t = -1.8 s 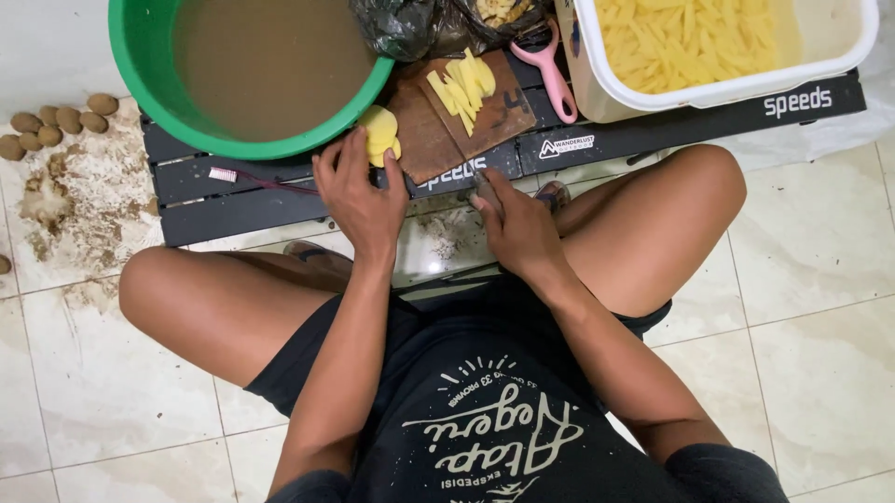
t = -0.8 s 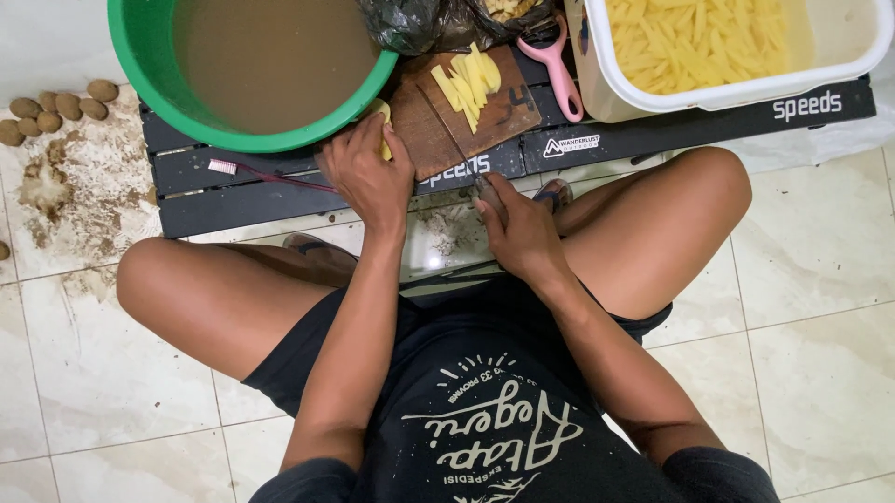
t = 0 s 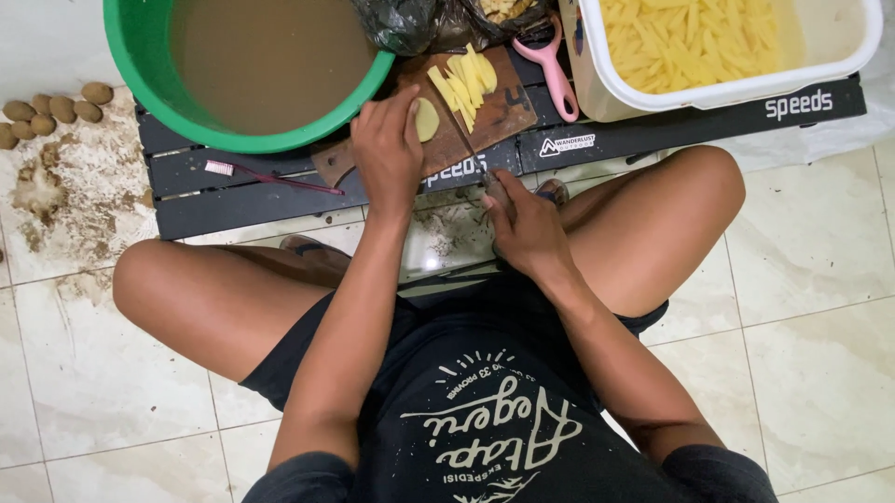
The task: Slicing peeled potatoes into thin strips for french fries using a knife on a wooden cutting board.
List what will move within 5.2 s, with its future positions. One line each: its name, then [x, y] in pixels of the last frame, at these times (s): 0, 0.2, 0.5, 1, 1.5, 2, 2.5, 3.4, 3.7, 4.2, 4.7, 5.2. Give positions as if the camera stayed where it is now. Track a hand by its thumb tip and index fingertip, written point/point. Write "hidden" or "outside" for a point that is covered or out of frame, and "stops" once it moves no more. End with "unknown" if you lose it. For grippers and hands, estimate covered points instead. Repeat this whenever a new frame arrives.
kitchen knife: [474, 159] [476, 156] [476, 161] [474, 167] [471, 176] [470, 166] [462, 154] [455, 148] [455, 147] [457, 154] [471, 169] [475, 162]
round potato slice: [424, 119] [431, 107] [418, 106] [418, 106] [419, 103] stops
left hand: [416, 106]/[414, 88] [425, 101]/[422, 72] [435, 134]/[398, 98] [404, 128]/[395, 92] [414, 131]/[403, 88] [426, 125]/[413, 90] [427, 123]/[412, 92] [419, 127]/[410, 86] [417, 128]/[407, 85] stops
right hand: [492, 204]/[497, 173] [493, 204]/[499, 174] [492, 210]/[498, 174] [490, 213]/[498, 179] [486, 225]/[496, 192] [482, 208]/[493, 172] [469, 191]/[483, 157] [461, 186]/[477, 151] [459, 182]/[473, 149] [464, 196]/[481, 161] [488, 223]/[503, 187] [488, 213]/[503, 172]

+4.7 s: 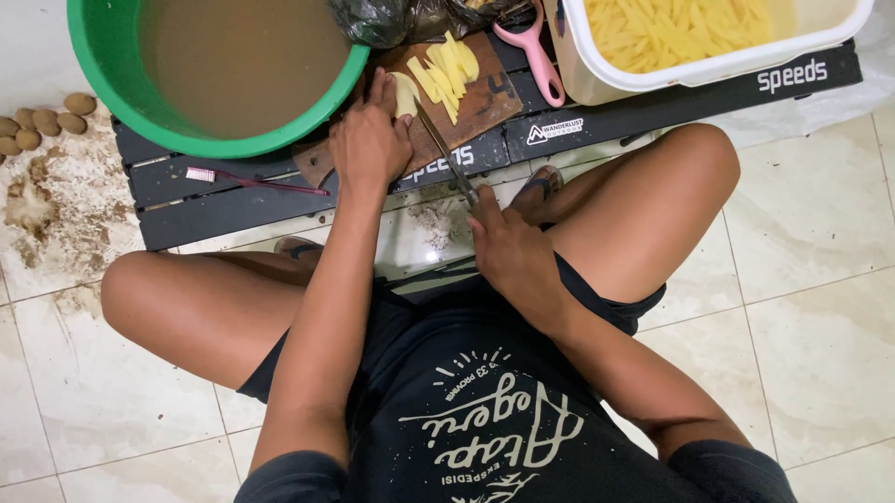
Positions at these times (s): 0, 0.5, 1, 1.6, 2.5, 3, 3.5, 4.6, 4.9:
kitchen knife: [453, 166] [457, 159] [435, 148] [435, 149] [450, 169] [455, 160] [432, 148] [431, 148] [436, 153]
left hand: [400, 122]/[386, 79] [397, 121]/[381, 79] [401, 122]/[376, 72] [399, 121]/[379, 79] [397, 122]/[379, 78] [390, 102]/[383, 126] [393, 107]/[386, 111] [393, 112]/[383, 120] [397, 112]/[383, 89]
right hand: [474, 221]/[487, 183] [473, 211]/[486, 168] [444, 188]/[459, 149] [444, 189]/[458, 153] [478, 223]/[487, 188] [475, 206]/[489, 174] [448, 191]/[458, 156] [445, 188]/[454, 154] [453, 199]/[463, 167]

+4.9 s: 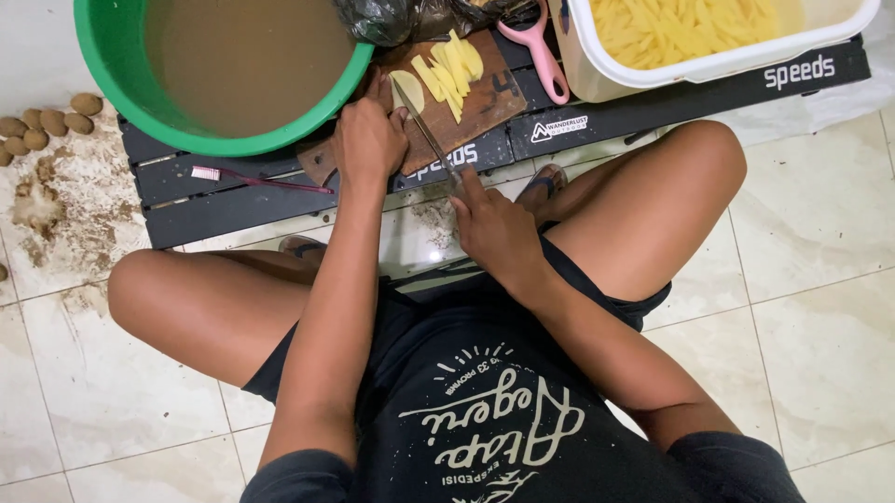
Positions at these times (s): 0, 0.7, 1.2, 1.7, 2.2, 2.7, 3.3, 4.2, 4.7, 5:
kitchen knife: [439, 154] [466, 186] [433, 154] [429, 152] [428, 153] [428, 151] [431, 153] [462, 187] [430, 158] [428, 157]
left hand: [400, 112]/[385, 89] [395, 106]/[388, 121] [394, 118]/[383, 87] [387, 113]/[386, 137] [387, 114]/[383, 134] [385, 119]/[372, 83] [389, 118]/[375, 86] [388, 116]/[381, 95] [387, 122]/[386, 106] [383, 123]/[385, 103]
right hand: [455, 199]/[466, 167] [496, 245]/[509, 211] [449, 197]/[459, 162] [441, 197]/[455, 159] [440, 197]/[451, 158] [442, 194]/[455, 159] [449, 203]/[461, 164] [497, 248]/[504, 212] [447, 205]/[459, 168] [446, 208]/[460, 169]

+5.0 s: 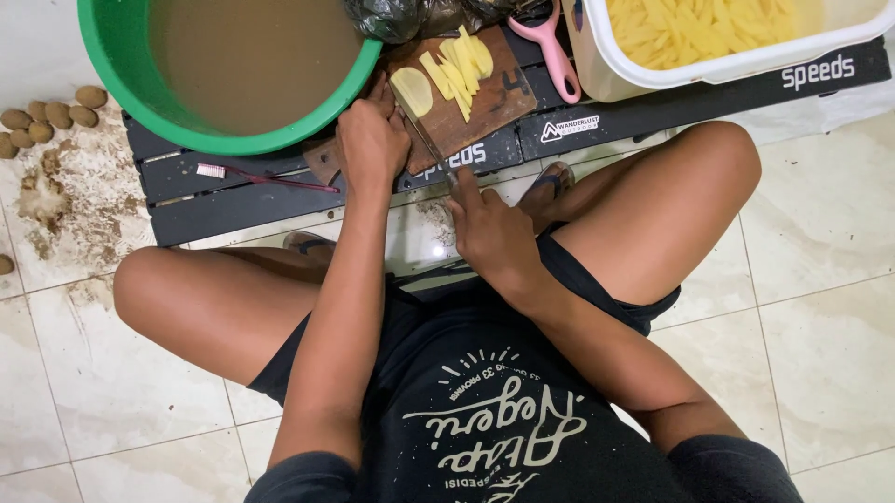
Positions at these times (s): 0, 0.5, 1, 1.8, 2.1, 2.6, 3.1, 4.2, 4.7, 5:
kitchen knife: [435, 154] [434, 153] [433, 152] [437, 156] [443, 165] [459, 179] [449, 177] [427, 155] [449, 145] [455, 140]
round potato slice: [411, 91] [410, 91] [409, 88] [409, 88] [408, 87] [408, 93] [408, 93] [408, 93] [421, 86] [431, 79]
left hand: [389, 117]/[391, 98] [389, 115]/[392, 98] [391, 113]/[388, 106] [390, 99]/[389, 103] [393, 106]/[388, 105] [390, 108]/[386, 111] [392, 137]/[382, 97] [380, 140]/[360, 117] [382, 139]/[368, 115] [389, 137]/[378, 109]
right hand: [452, 205]/[467, 166] [453, 206]/[467, 169] [452, 202]/[467, 166] [461, 216]/[474, 177] [468, 224]/[482, 190] [491, 243]/[500, 208] [476, 235]/[485, 195] [450, 200]/[455, 160] [469, 194]/[477, 154] [475, 193]/[484, 155]

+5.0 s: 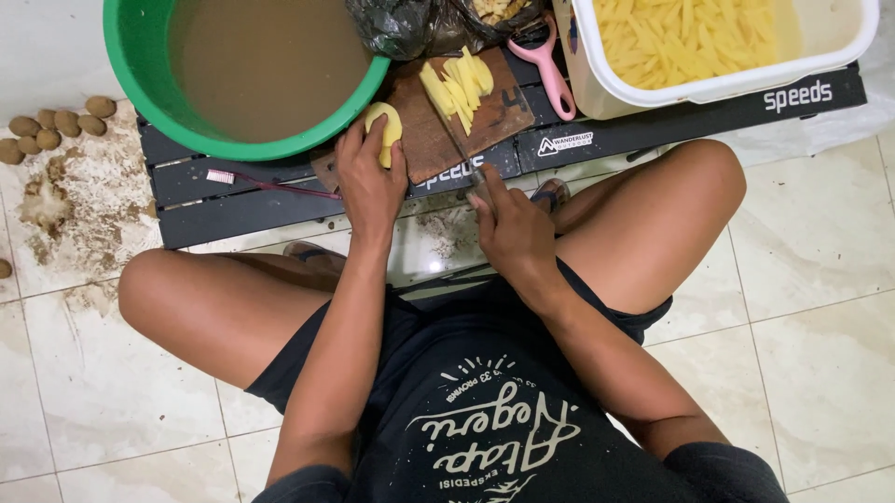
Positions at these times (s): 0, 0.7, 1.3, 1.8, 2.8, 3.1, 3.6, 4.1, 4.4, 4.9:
kitchen knife: [460, 149] [455, 150] [461, 156] [467, 157] [476, 145] [478, 143] [476, 140] [466, 170] [465, 170] [456, 163]
round potato slice: [383, 126] [388, 122] [398, 119] [406, 119] [412, 106] [412, 106] [410, 118] stops
left hand: [398, 146]/[387, 118] [398, 133]/[380, 110] [388, 123]/[384, 105] [403, 129]/[400, 108] [462, 104]/[441, 82] [467, 107]/[447, 73] [389, 140]/[415, 114] [391, 164]/[399, 112] [415, 154]/[406, 114] [420, 137]/[406, 104]
right hand: [478, 199]/[487, 164] [474, 195]/[483, 159] [477, 198]/[484, 170] [480, 197]/[489, 166] [495, 196]/[497, 157] [495, 197]/[504, 157] [490, 191]/[500, 152] [478, 219]/[491, 183] [475, 216]/[490, 182] [469, 205]/[477, 171]

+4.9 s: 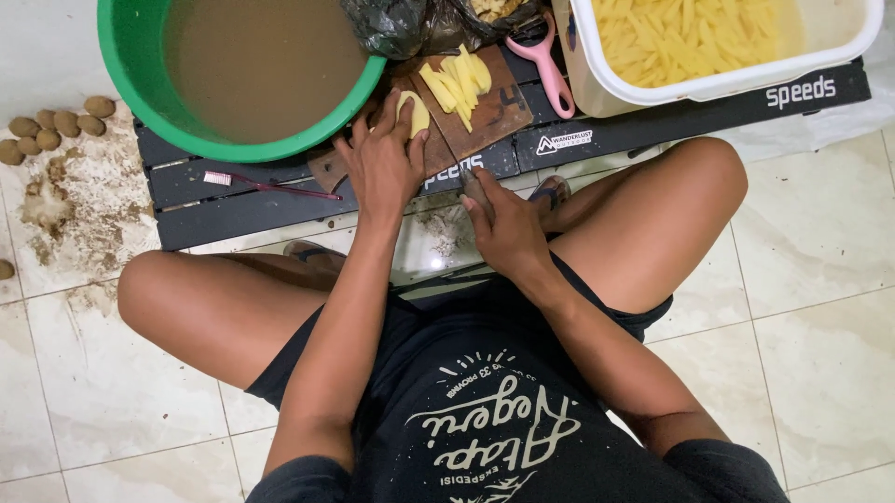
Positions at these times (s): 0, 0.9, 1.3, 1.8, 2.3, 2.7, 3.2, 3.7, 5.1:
kitchen knife: [456, 162] [443, 162] [440, 159] [442, 161] [444, 163] [455, 183] [466, 183] [448, 169] [448, 181]
right hand: [469, 204]/[477, 169] [454, 208]/[460, 165] [453, 207]/[457, 168] [454, 200]/[461, 164] [456, 210]/[463, 173] [471, 241]/[477, 202] [486, 242]/[493, 198] [460, 219]/[468, 177] [463, 233]/[471, 193]

